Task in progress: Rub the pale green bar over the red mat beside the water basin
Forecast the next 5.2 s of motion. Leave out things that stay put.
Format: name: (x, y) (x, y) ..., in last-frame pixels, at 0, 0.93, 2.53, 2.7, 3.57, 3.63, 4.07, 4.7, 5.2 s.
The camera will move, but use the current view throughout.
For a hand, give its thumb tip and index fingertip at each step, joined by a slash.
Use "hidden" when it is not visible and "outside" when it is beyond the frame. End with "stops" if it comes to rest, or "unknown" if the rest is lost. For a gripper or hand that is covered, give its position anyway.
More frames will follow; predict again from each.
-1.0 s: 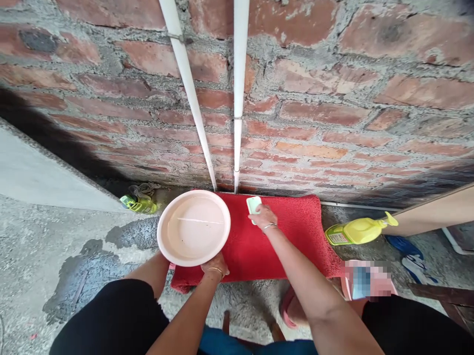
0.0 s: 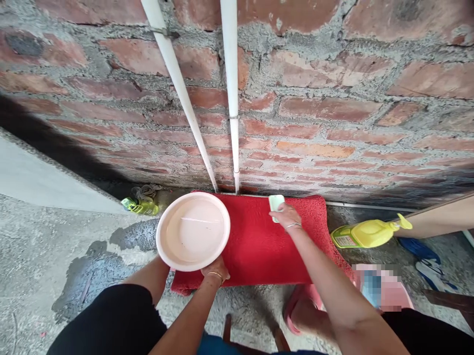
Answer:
pale green bar: (277, 205) (313, 206) (245, 219) (233, 218) (302, 224) (282, 225) (242, 231) (321, 237) (244, 220)
right hand: (272, 213)/(279, 210) (306, 212)/(315, 210) (241, 230)/(247, 225) (229, 230)/(234, 226) (295, 233)/(302, 231) (277, 236)/(284, 232) (242, 246)/(246, 235) (311, 243)/(319, 243) (244, 234)/(248, 225)

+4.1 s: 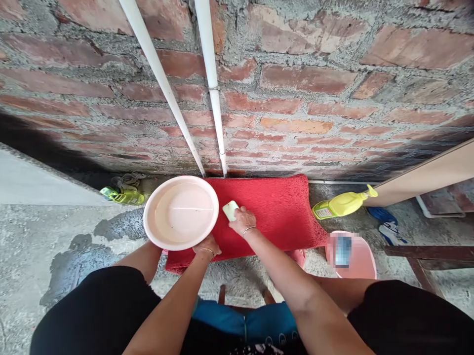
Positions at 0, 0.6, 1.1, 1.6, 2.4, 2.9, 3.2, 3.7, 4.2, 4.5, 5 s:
pale green bar: (231, 211) (303, 210) (232, 201) (307, 204) (230, 229) (310, 226) (256, 233) (266, 239) (280, 227) (227, 222) (243, 216)
right hand: (231, 224)/(235, 215) (294, 216)/(301, 216) (233, 214)/(236, 205) (301, 212)/(308, 209) (232, 244)/(236, 231) (303, 234)/(309, 231) (256, 248)/(261, 239) (268, 254)/(271, 245) (275, 240)/(281, 235) (228, 236)/(232, 224) unknown

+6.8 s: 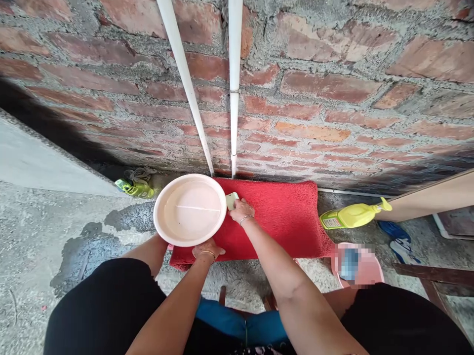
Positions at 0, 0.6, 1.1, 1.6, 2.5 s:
pale green bar: (233, 201) (313, 208) (231, 205) (302, 214) (249, 192)
right hand: (230, 213)/(235, 205) (305, 214)/(313, 213) (228, 217)/(233, 212) (294, 222)/(300, 220) (247, 203)/(252, 196)

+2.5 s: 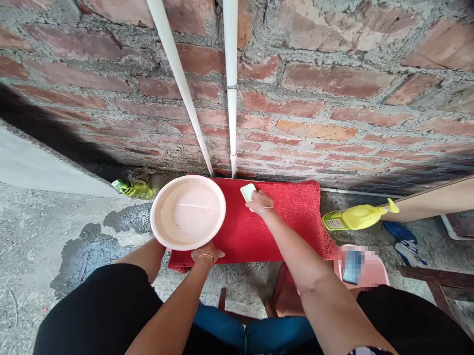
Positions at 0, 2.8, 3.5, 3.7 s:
pale green bar: (249, 193) (291, 234) (287, 243) (311, 247)
right hand: (247, 205)/(252, 198) (286, 247)/(292, 241) (285, 259)/(289, 251) (308, 259)/(313, 258)

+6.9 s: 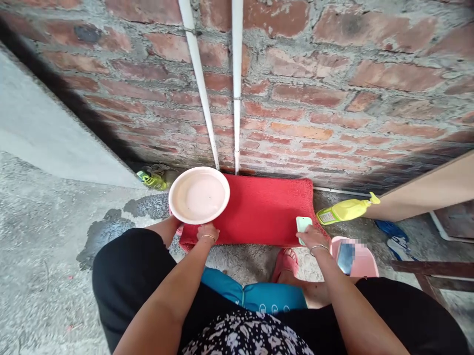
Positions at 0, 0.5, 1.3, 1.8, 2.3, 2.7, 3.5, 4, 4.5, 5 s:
pale green bar: (304, 226) (232, 202) (303, 214) (235, 192) (298, 202) (250, 189) (307, 199) (235, 183) (290, 189) (245, 180)
right hand: (297, 233)/(303, 233) (223, 211)/(231, 207) (294, 216)/(302, 217) (231, 201)/(237, 197) (291, 207)/(298, 206) (246, 197)/(252, 194) (299, 204)/(306, 204) (234, 192)/(238, 188) (285, 195)/(291, 192) (242, 188)/(248, 185)

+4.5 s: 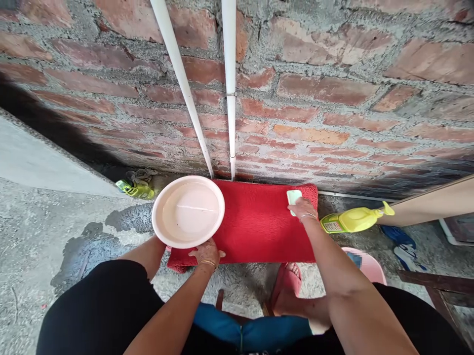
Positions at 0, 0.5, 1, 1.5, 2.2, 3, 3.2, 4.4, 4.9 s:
pale green bar: (294, 199) (243, 191) (265, 185) (272, 194) (273, 202) (229, 209) (235, 211) (238, 222) (310, 228)
right hand: (288, 206)/(295, 202) (240, 200)/(246, 195) (262, 195)/(267, 189) (266, 202)/(274, 199) (268, 211)/(274, 207) (223, 220)/(230, 215) (230, 222)/(237, 216) (236, 235)/(241, 227) (304, 236)/(311, 235)

